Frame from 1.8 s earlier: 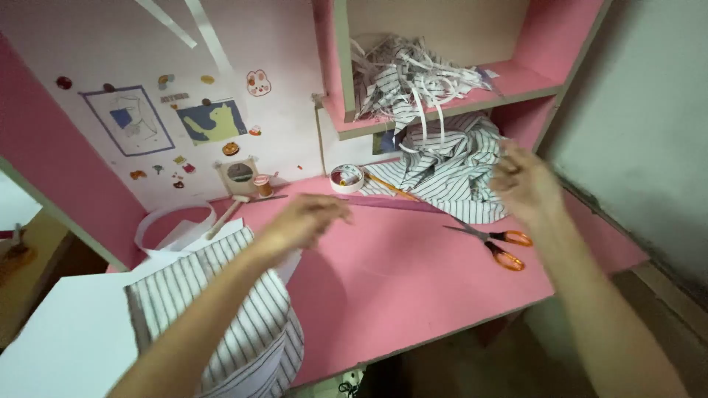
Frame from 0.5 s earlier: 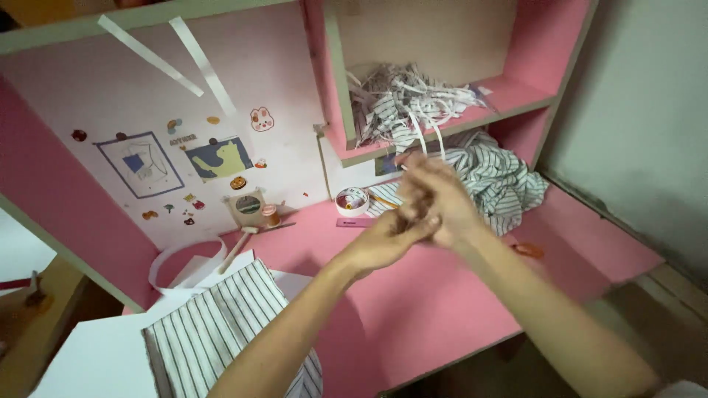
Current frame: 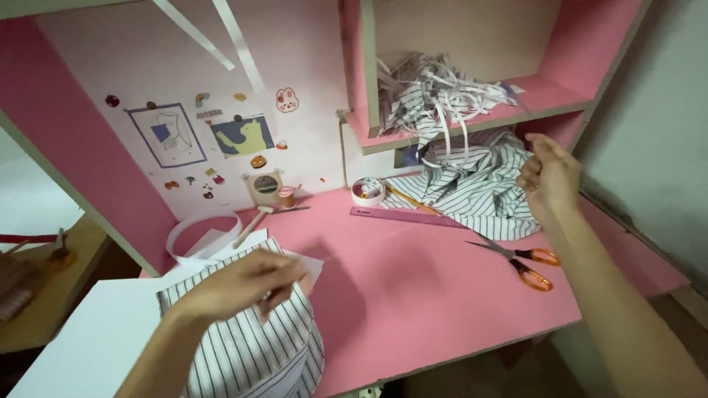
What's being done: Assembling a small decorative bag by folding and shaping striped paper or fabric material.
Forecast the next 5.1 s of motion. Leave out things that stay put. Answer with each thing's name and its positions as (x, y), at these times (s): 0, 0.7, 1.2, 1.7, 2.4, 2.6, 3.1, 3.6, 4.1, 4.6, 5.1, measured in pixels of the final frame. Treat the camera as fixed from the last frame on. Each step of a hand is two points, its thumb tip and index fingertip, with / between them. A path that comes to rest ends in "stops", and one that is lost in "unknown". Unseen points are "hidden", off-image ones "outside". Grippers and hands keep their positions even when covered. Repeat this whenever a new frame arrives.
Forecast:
striped fabric bag: (249, 329) (249, 329) (249, 329) (268, 303) (299, 268) (302, 268) (304, 268) (295, 238) (286, 226) (285, 220) (289, 219)
left hand: (303, 266)/(305, 300) outside outside/(261, 357) (228, 223)/(236, 217) (252, 183)/(257, 165) (261, 187)/(272, 171) (284, 216)/(270, 170) (286, 246)/(264, 179) (252, 195)/(247, 167) (263, 232)/(238, 191) (265, 224)/(221, 191)
right hand: (536, 141)/(526, 139) (515, 198)/(508, 176) (530, 182)/(550, 170) (386, 285)/(387, 265) (411, 379)/(391, 339) (412, 378)/(390, 356) (398, 392)/(376, 345) (350, 267)/(346, 263) (323, 231)/(332, 209) (309, 200)/(321, 175) (339, 227)/(359, 198)

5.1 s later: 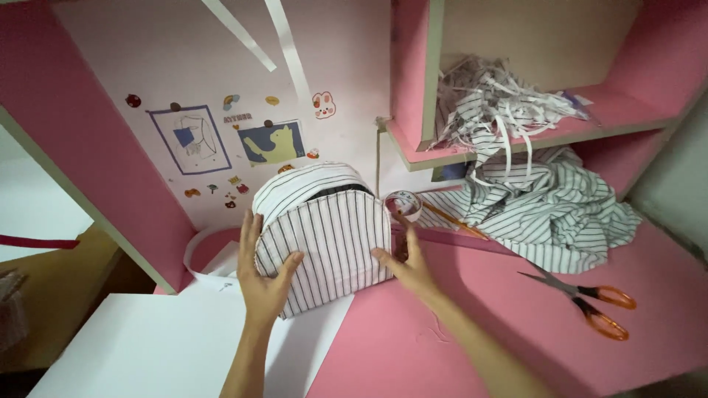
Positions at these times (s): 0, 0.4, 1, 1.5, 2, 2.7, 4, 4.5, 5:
striped fabric bag: (323, 240) (327, 235) (371, 210) (356, 241) (360, 245) (372, 235) (374, 263) (372, 251) (376, 252)
left hand: (303, 251)/(256, 213) (293, 260)/(253, 220) (352, 217)/(325, 163) (360, 247)/(369, 183) (349, 231)/(349, 178) (318, 200)/(329, 187) (347, 198)/(350, 190) (346, 196)/(346, 189) (351, 191)/(349, 188)
right hand: (382, 254)/(403, 221) (360, 246)/(379, 257) (399, 229)/(397, 232) (408, 240)/(441, 197) (412, 234)/(413, 222) (406, 183)/(405, 172) (367, 200)/(367, 192) (376, 181)/(360, 189) (363, 189)/(360, 186)

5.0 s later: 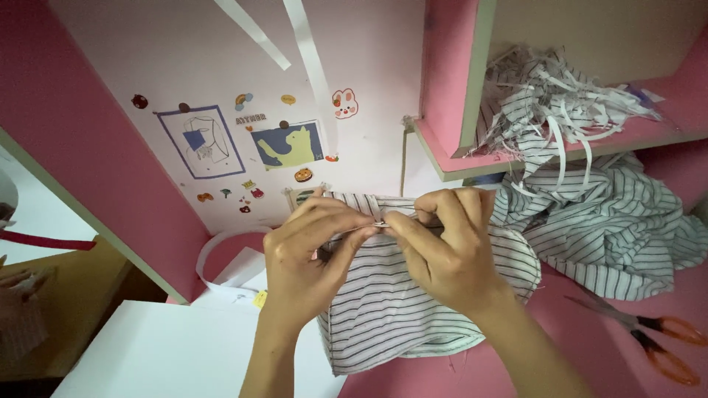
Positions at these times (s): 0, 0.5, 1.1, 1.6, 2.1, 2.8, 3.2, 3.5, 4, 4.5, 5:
striped fabric bag: (404, 293) (401, 292) (404, 290) (391, 289) (402, 305) (390, 292) (387, 278) (382, 273) (365, 255) (344, 258) (393, 294)
left hand: (377, 228)/(374, 224) (371, 242)/(374, 239) (374, 251)/(379, 258) (361, 247)/(365, 257) (380, 248)/(379, 229) (345, 232)/(346, 228) (338, 234)/(338, 230) (333, 238)/(330, 233) (297, 223)/(292, 219) (288, 233)/(287, 225) (318, 242)/(320, 236)
right hand: (391, 223)/(388, 217) (415, 224)/(384, 231) (394, 238)/(387, 241) (413, 215)/(389, 229) (420, 220)/(393, 230) (418, 229)/(409, 204) (426, 225)/(417, 208) (420, 228)/(419, 210) (466, 199)/(452, 190) (422, 272)/(419, 205) (455, 227)/(436, 208)

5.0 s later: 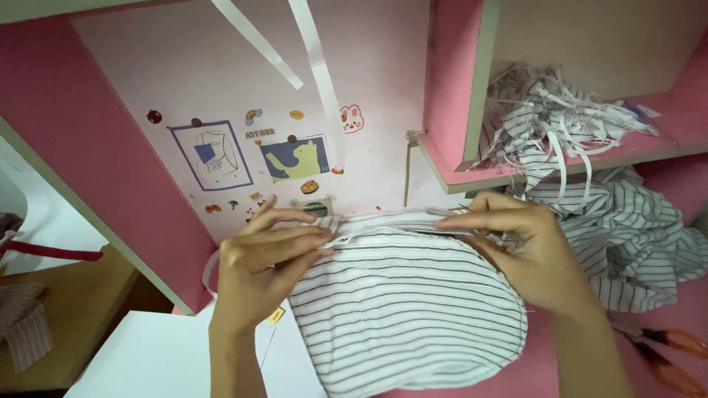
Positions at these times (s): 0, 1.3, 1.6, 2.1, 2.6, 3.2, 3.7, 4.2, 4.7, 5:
striped fabric bag: (398, 301) (401, 297) (407, 269) (413, 271) (418, 271) (421, 266) (424, 264) (428, 261) (464, 290) (488, 337)
left hand: (326, 250)/(329, 244) (353, 301)/(354, 309) (335, 261)/(334, 267) (320, 239)/(315, 269) (377, 296)/(377, 295) (360, 287)/(359, 296) (383, 303)/(383, 307) (387, 299)/(375, 313) (410, 297)/(404, 304) (445, 321)/(435, 327)
right hand: (457, 237)/(439, 218) (478, 251)/(452, 255) (488, 229)/(466, 236) (489, 227)/(469, 232) (488, 225)/(467, 237) (488, 221)/(466, 229) (489, 222)/(470, 226) (483, 225)/(463, 232) (529, 283)/(509, 271) (596, 324)/(577, 303)

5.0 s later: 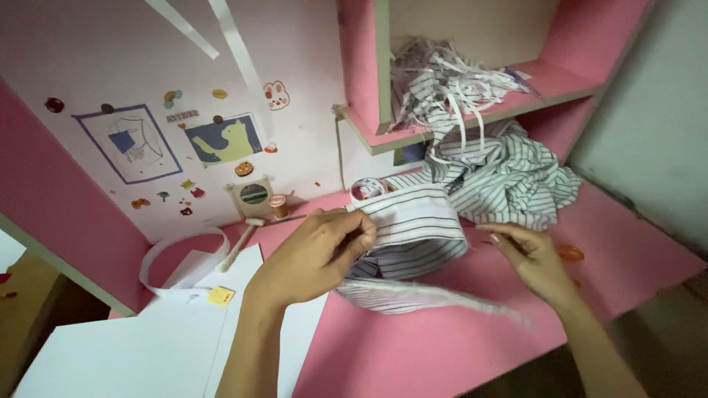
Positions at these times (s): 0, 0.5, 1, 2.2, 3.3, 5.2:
striped fabric bag: (407, 245) (413, 252) (423, 257) (412, 287) (409, 272) (396, 269)
left hand: (374, 240)/(367, 248) (382, 230)/(376, 246) (403, 236)/(404, 238) (412, 366)/(394, 371) (322, 285)/(312, 276) (463, 36)/(474, 24)
right hand: (495, 238)/(481, 225) (493, 272)/(485, 261) (462, 333)/(451, 296) (490, 353)/(451, 317) (488, 319)/(456, 292) (486, 304)/(455, 275)

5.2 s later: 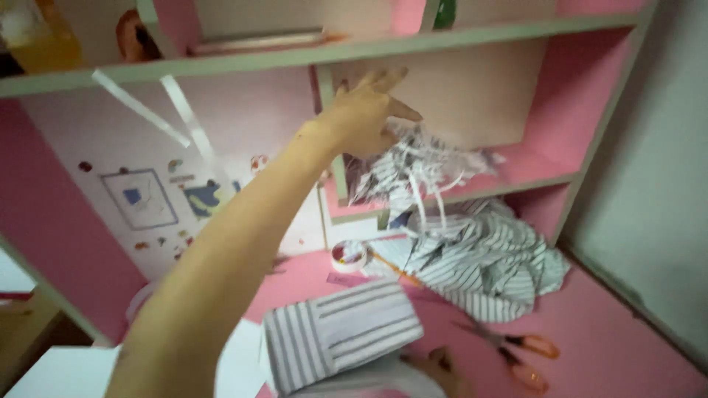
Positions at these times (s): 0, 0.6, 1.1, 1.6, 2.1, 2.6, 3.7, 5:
striped fabric bag: (343, 341) (334, 329) (297, 318) (268, 307) (276, 287) (275, 278) (323, 275) (357, 288)
orange-handled scissors: (503, 346) (503, 346) (503, 346) (503, 346) (503, 346) (503, 346) (503, 346) (539, 342)
left hand: (392, 136)/(405, 126) (267, 395)/(294, 286) (268, 255)/(276, 249) (250, 235)/(274, 240) (270, 246)/(267, 227) (255, 232)/(263, 239) (371, 263)/(376, 258) (411, 245)/(410, 259)
right hand: (423, 394)/(407, 355) (408, 351)/(408, 351) (395, 273)/(418, 253) (283, 259)/(280, 237) (290, 237)/(292, 228) (289, 229)/(295, 229) (429, 267)/(423, 270) (565, 357)/(534, 333)

